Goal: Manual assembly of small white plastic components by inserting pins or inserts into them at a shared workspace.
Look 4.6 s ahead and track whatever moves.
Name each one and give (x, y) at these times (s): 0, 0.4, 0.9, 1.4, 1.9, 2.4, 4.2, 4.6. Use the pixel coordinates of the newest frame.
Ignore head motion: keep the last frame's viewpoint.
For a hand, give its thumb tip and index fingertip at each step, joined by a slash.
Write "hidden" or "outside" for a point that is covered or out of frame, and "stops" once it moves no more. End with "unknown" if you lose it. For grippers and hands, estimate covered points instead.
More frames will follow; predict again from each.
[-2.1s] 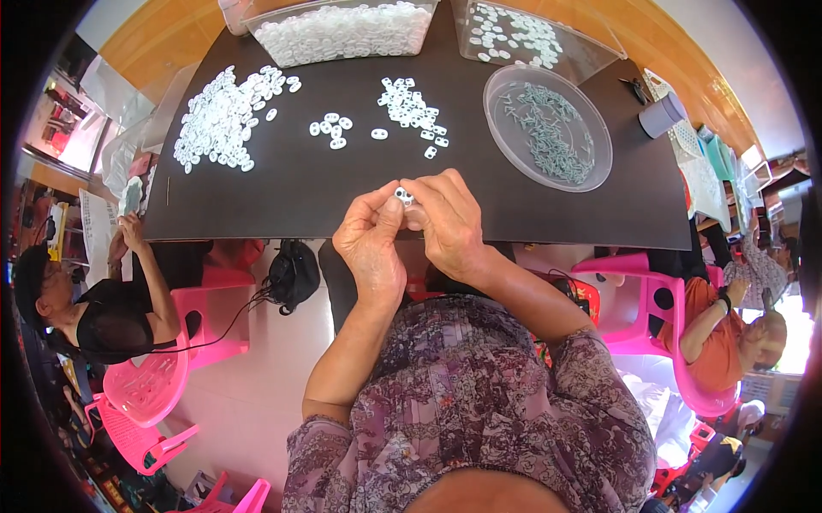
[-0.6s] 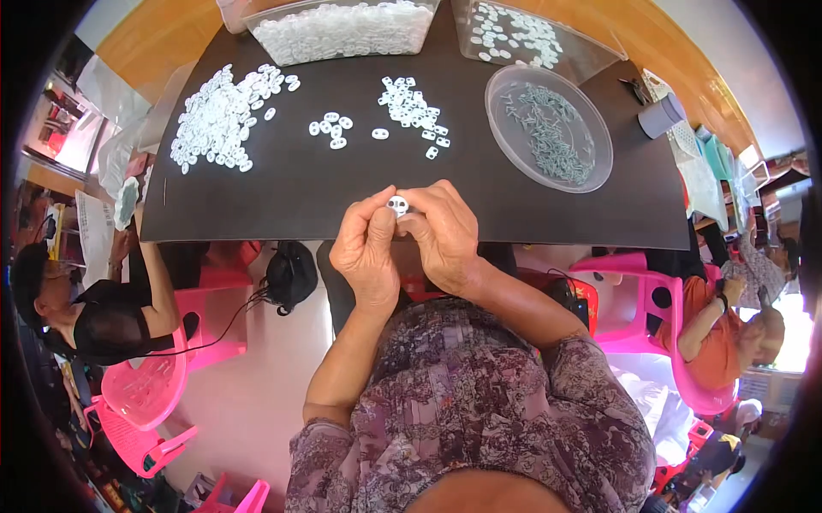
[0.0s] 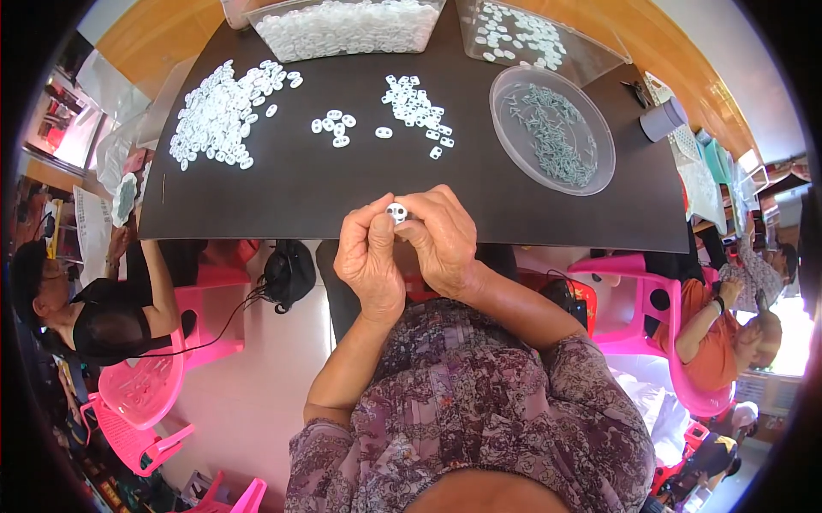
white oval cord lock assembly: (396, 212) (394, 217) (391, 230) (398, 209) (516, 80) hidden hidden hidden
white rectangular two-hole insert: (435, 153) (435, 153) (435, 153) (435, 153) (435, 153) (435, 153) hidden (424, 195)
left hand: (382, 216)/(386, 201) (381, 223)/(383, 206) (378, 234)/(381, 220) (385, 206)/(391, 197) (377, 145)/(386, 137) (386, 145)/(382, 143) (424, 183)/(421, 180) (430, 197)/(427, 189)
right hand: (398, 220)/(404, 198) (390, 226)/(398, 205) (387, 240)/(395, 221) (406, 214)/(409, 203) (526, 87)/(529, 79) (520, 19)/(521, 8) (433, 189)/(426, 185) (519, 106)/(517, 96)

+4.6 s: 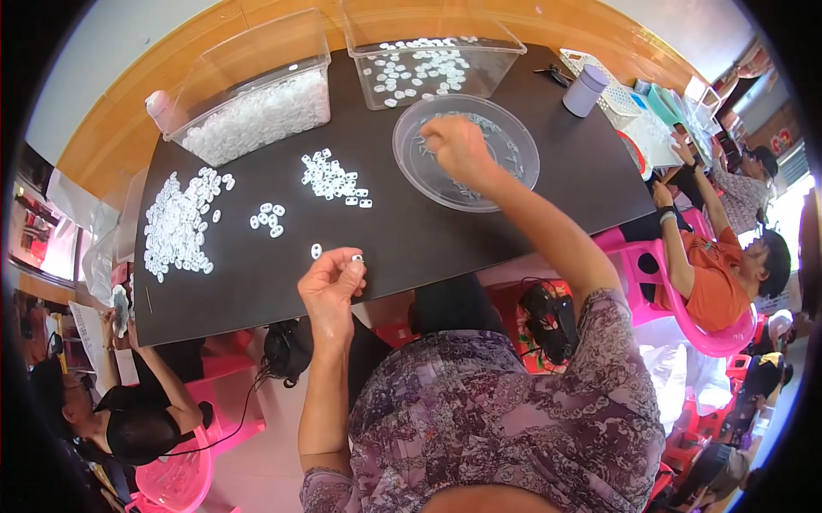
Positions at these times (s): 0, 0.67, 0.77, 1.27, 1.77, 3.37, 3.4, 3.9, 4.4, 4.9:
white rectangular two-hole insert: (357, 259) (363, 264) (365, 265) (362, 264) (362, 264) (350, 276) (350, 276) (349, 280) (349, 281) (338, 283)
small gray spring pin: hidden hidden hidden hidden hidden (359, 275) (358, 275) (356, 278) (352, 279) (341, 280)
left hand: (360, 260)/(358, 253) (366, 265)/(363, 259) (366, 266)/(363, 259) (365, 266)/(362, 259) (362, 267)/(361, 260) (349, 275)/(352, 274) (349, 275)/(352, 274) (350, 280)/(351, 277) (350, 281)/(351, 282) (338, 285)/(339, 280)
right hand: (426, 142)/(421, 134) (426, 144)/(424, 141) (418, 146)/(420, 144) (424, 160)/(428, 157) (433, 162)/(429, 156) (364, 270)/(359, 255) (364, 271)/(359, 256) (360, 274)/(354, 259) (356, 277)/(352, 264) (344, 278)/(340, 268)

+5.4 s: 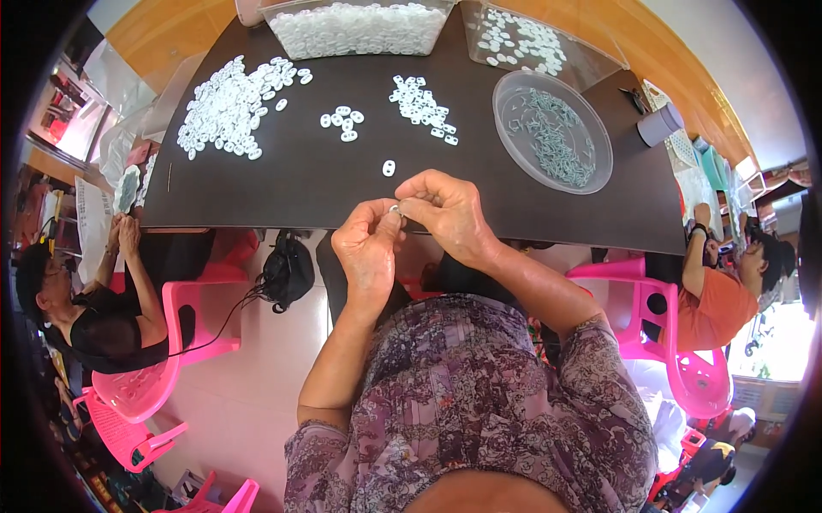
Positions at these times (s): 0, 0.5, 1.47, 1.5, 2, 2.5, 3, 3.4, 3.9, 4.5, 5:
white oval two-hole shell: (389, 168) (388, 168) (413, 192) (414, 192) (413, 191) (414, 184) (410, 185) (405, 191) (404, 194) (409, 194) (413, 193)
white rectangular two-hole insert: (394, 209) (376, 200) (390, 193) (390, 192) (396, 191) (397, 194) (395, 198) (399, 198) (400, 201) (410, 202) (414, 201)
left hand: (397, 210)/(399, 208) (376, 198)/(380, 195) (388, 193)/(392, 189) (389, 192)/(393, 188) (394, 192)/(396, 187) (396, 194)/(398, 190) (396, 197)/(398, 195) (399, 199)/(401, 194) (403, 200)/(398, 186) stops
right hand: (405, 206)/(402, 197) (399, 168)/(389, 160) (415, 177)/(412, 191) (415, 177)/(412, 192) (417, 190)/(404, 185) (421, 181)/(414, 173) (419, 183)/(411, 177) (415, 188)/(408, 181) (416, 195)/(406, 189) (420, 196)/(413, 184) (418, 208)/(418, 187)

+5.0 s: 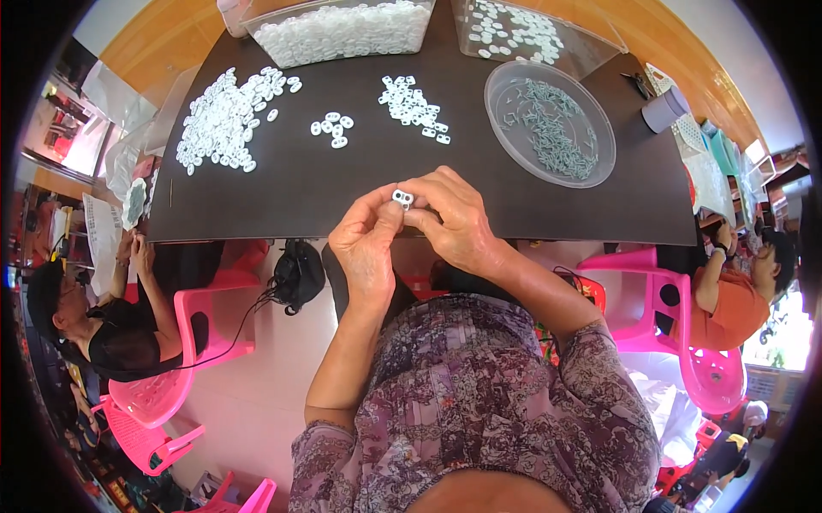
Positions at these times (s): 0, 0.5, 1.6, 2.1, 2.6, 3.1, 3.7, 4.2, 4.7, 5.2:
white oval two-hole shell: (403, 198) (403, 204) (398, 206) (395, 212) (393, 220) (393, 227) (431, 179) hidden hidden hidden
white rectangular two-hole insert: (405, 205) (405, 214) (400, 215) (396, 219) (396, 228) hidden hidden hidden hidden hidden
pile of white rectangular inserts: (411, 105) (411, 105) (411, 105) (411, 105) (411, 105) (411, 105) (411, 105) (419, 116) (423, 127) (412, 134)
left hand: (394, 202)/(394, 187) (395, 212)/(392, 192) (383, 212)/(386, 198) (381, 221)/(383, 200) (378, 230)/(383, 211) (382, 233)/(385, 217) (395, 189)/(398, 173) (416, 110)/(403, 90) (394, 137)/(405, 109) (394, 99)/(415, 87)
right hand: (409, 212)/(408, 191) (411, 222)/(410, 198) (405, 221)/(405, 192) (397, 225)/(403, 204) (394, 228)/(398, 208) (392, 233)/(400, 220) (438, 179)/(438, 172) outside outside (504, 20)/(503, 12)

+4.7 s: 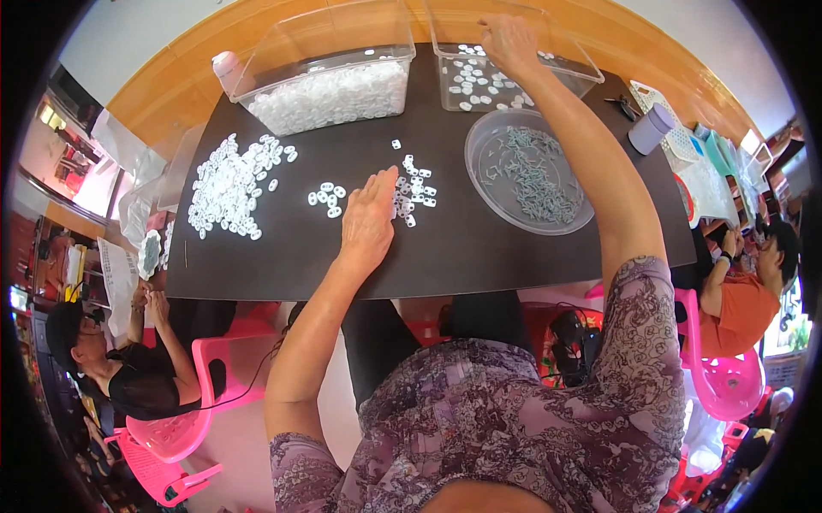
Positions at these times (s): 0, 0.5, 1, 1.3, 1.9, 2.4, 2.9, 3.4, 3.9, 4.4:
white rectangular two-hole insert: hidden hidden (410, 221) (407, 228) (401, 245) (412, 265) (406, 274) (402, 270) (393, 266) (388, 276)
small gray spring pin: hidden hidden hidden hidden hidden hidden hidden hidden (433, 247) (398, 276)
left hand: (385, 203)/(392, 175) (382, 163)/(402, 150) (369, 203)/(375, 184) (369, 235)/(369, 218) (396, 251)/(394, 235) (411, 268)/(408, 260) (405, 273)/(402, 268) (401, 269)/(399, 262) (392, 264)/(395, 259) (387, 275)/(392, 275)
right hand: (485, 32)/(481, 26) (473, 79)/(470, 71) (428, 219)/(429, 213) (409, 226)/(417, 222) (412, 243)/(418, 239) (423, 257)/(421, 250) (497, 182)/(495, 179) (493, 185)/(494, 186) (441, 250)/(440, 241) (402, 275)/(403, 267)

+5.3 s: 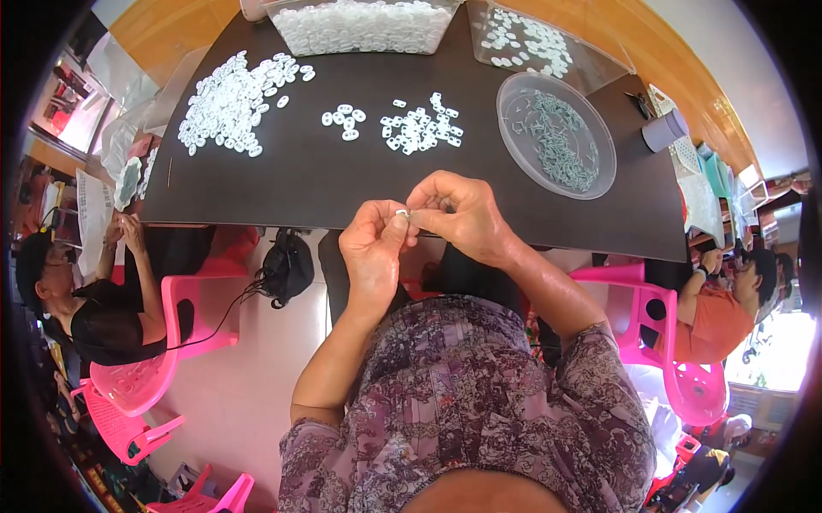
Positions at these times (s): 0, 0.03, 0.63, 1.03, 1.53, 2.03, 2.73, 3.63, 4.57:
white rectangular two-hole insert: (402, 213) (402, 213) (390, 208) (384, 209) (385, 206) (371, 201) (343, 196) (337, 199) (379, 206)
small gray spring pin: (410, 213) (409, 213) (398, 206) hidden hidden hidden (350, 189) (344, 194) (387, 200)
white oval two-hole shell: (349, 135) (349, 135) (349, 135) (349, 135) (349, 135) (349, 135) (349, 141) hidden (393, 189)
left hand: (406, 211)/(409, 214) (406, 211)/(409, 214) (390, 207)/(396, 207) (384, 207)/(390, 206) (383, 206)/(390, 204) (370, 201)/(378, 199) (340, 194)/(345, 191) (333, 198)/(338, 194) (380, 203)/(381, 197)
right hand: (414, 214)/(415, 206) (413, 214)/(414, 206) (411, 205)/(410, 199) (402, 202)/(403, 202) (400, 200)/(400, 202) (385, 196)/(386, 195) (358, 144)/(360, 139) (379, 189)/(373, 180) (401, 183)/(394, 181)

